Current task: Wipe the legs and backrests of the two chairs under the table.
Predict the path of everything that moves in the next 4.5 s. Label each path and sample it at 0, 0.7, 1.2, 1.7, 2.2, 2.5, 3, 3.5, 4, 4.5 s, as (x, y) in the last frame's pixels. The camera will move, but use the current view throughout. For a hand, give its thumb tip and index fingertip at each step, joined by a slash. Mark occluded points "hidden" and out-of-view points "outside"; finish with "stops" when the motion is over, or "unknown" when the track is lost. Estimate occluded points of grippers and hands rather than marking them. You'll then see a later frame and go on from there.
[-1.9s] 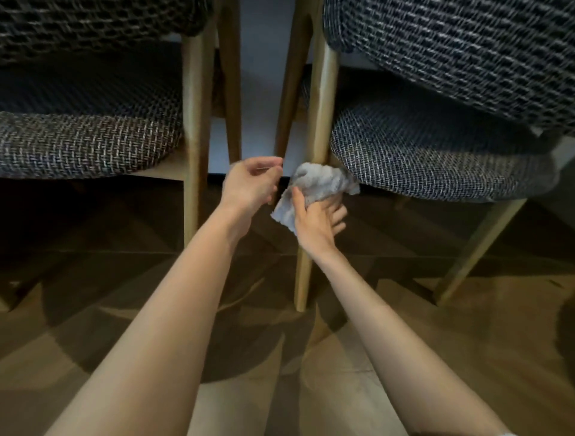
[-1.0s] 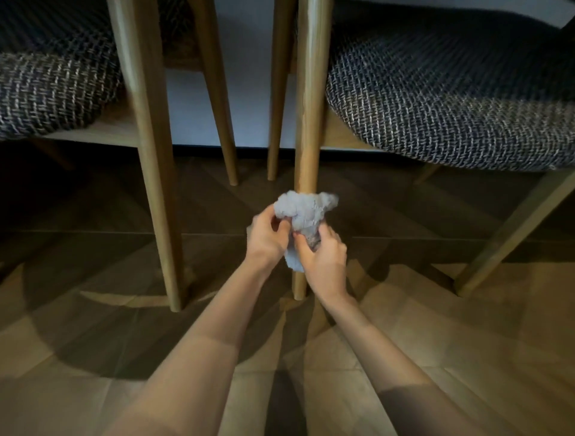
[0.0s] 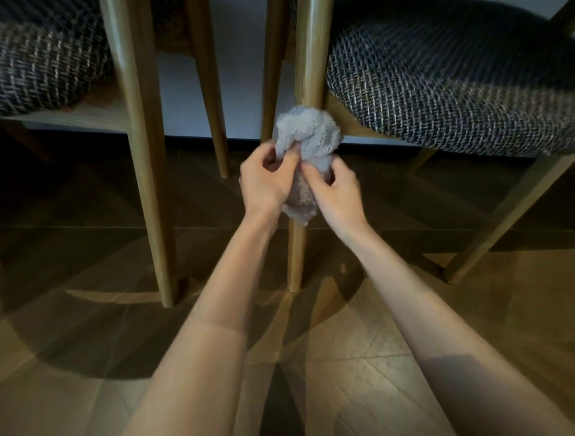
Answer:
light gray cleaning cloth: (306, 151) (434, 249) (556, 173) (509, 202) (458, 264) (573, 155) (464, 259) (560, 162) (471, 248) (439, 272)
left hand: (297, 145)/(294, 140) (436, 241)/(424, 213) (529, 167)/outside (516, 160)/(573, 117) (510, 162)/outside (514, 160)/outside (512, 164)/outside (511, 164)/outside (503, 169)/outside (459, 186)/(506, 134)
right hand: (303, 163)/(306, 161) (430, 250)/(431, 238) (571, 166)/outside (503, 201)/(538, 190) (462, 261)/(471, 251) (558, 157)/outside (454, 260)/(475, 251) (535, 167)/outside (460, 249)/(490, 240) (429, 279)/(439, 254)

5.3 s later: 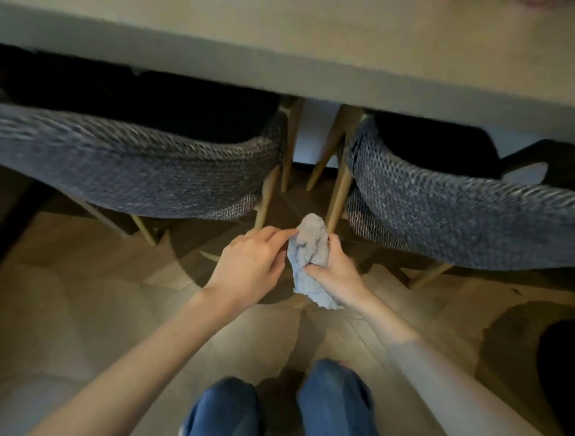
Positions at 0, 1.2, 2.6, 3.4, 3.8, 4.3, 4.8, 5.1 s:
light gray cleaning cloth: (310, 258) outside (101, 204) (113, 182) (130, 209) (146, 238) (118, 176) (132, 201)
left hand: (286, 248)/(300, 220) outside (85, 185)/(96, 186) (101, 181)/(107, 180) (125, 208)/(131, 203) (141, 236)/(147, 226) (106, 179)/(104, 162) (121, 204)/(128, 197)
right hand: (301, 265)/(315, 237) outside (110, 207)/(125, 206) (116, 191)/(127, 181) (130, 212)/(133, 203) (144, 237)/(150, 235) (122, 185)/(126, 177) (133, 206)/(135, 199)

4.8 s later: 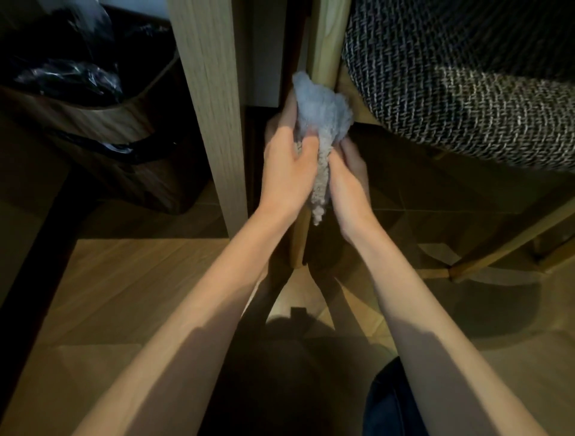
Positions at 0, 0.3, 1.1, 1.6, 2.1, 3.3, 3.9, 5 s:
light gray cleaning cloth: (321, 126) (310, 187) (345, 250) (550, 235) outside (549, 226) outside (533, 170)
left hand: (308, 132)/(296, 94) (301, 193)/(302, 179) (339, 246)/(341, 245) (540, 226)/(525, 212) outside (542, 227)/(529, 219) outside (374, 179)/(473, 60)
right hand: (324, 148)/(319, 131) (313, 197)/(304, 184) (350, 235)/(342, 229) outside outside (567, 232)/outside outside (530, 185)/(573, 143)

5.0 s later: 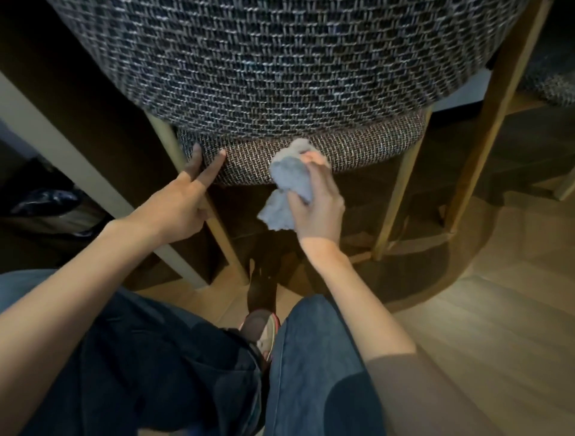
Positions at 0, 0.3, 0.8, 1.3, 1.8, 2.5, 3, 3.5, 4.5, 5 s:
light gray cleaning cloth: (287, 184) (239, 175) (292, 181) (238, 174) (386, 176) hidden (371, 125) (342, 50) (277, 89) (239, 74)
left hand: (209, 213)/(223, 145) (193, 218)/(187, 153) (202, 205)/(195, 142) (184, 226)/(170, 170) (267, 209)/(268, 147) unknown
right hand: (289, 193)/(301, 165) (235, 193)/(212, 165) (289, 185)/(261, 184) (228, 188)/(213, 186) (386, 184)/(381, 175) unknown

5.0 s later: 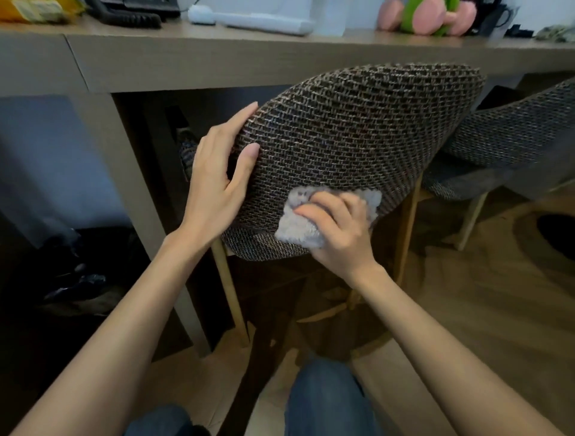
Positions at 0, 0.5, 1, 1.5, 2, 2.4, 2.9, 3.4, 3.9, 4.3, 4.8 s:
light gray cleaning cloth: (314, 214) (290, 166) (243, 160) (214, 180) (296, 246) (416, 119) (415, 191) (390, 220) (446, 148) (418, 194) (410, 198)
left hand: (249, 141)/(245, 104) (218, 150)/(228, 128) (204, 167)/(209, 140) (197, 197)/(194, 140) (216, 186)/(206, 131) (324, 154)/(325, 85) (369, 132)/(384, 76) (406, 123)/(410, 68) (438, 110)/(461, 59) (448, 113)/(475, 67) (445, 114)/(479, 66)
right hand: (306, 216)/(302, 204) (283, 170)/(283, 151) (245, 160)/(230, 142) (207, 172)/(201, 164) (290, 246)/(285, 225) (416, 127)/(456, 110) (424, 187)/(458, 166) (402, 208)/(412, 203) (462, 127)/(460, 128) (437, 175)/(443, 169) (428, 180)/(422, 180)

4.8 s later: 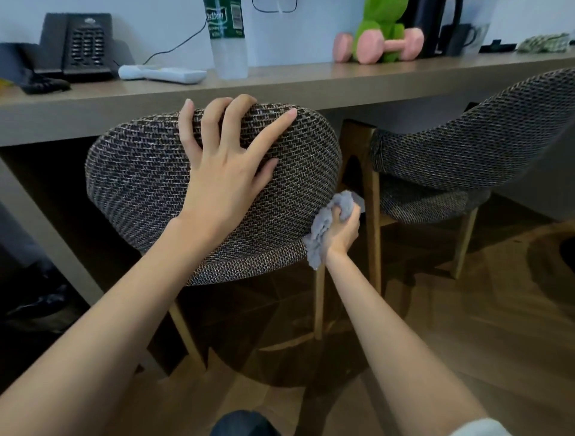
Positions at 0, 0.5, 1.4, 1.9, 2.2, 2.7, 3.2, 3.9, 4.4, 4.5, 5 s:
light gray cleaning cloth: (326, 225) (332, 228) (352, 206) outside outside outside outside outside (536, 186) outside (539, 165)
left hand: (268, 149)/(282, 104) (269, 149)/(282, 106) (302, 173)/(322, 143) outside outside outside outside outside/(572, 64) outside outside (553, 97)/(555, 68)
right hand: (339, 206)/(340, 206) (342, 203)/(338, 211) (364, 167)/(368, 168) outside outside outside outside outside (535, 188)/(533, 174) outside (535, 176)/(532, 167)

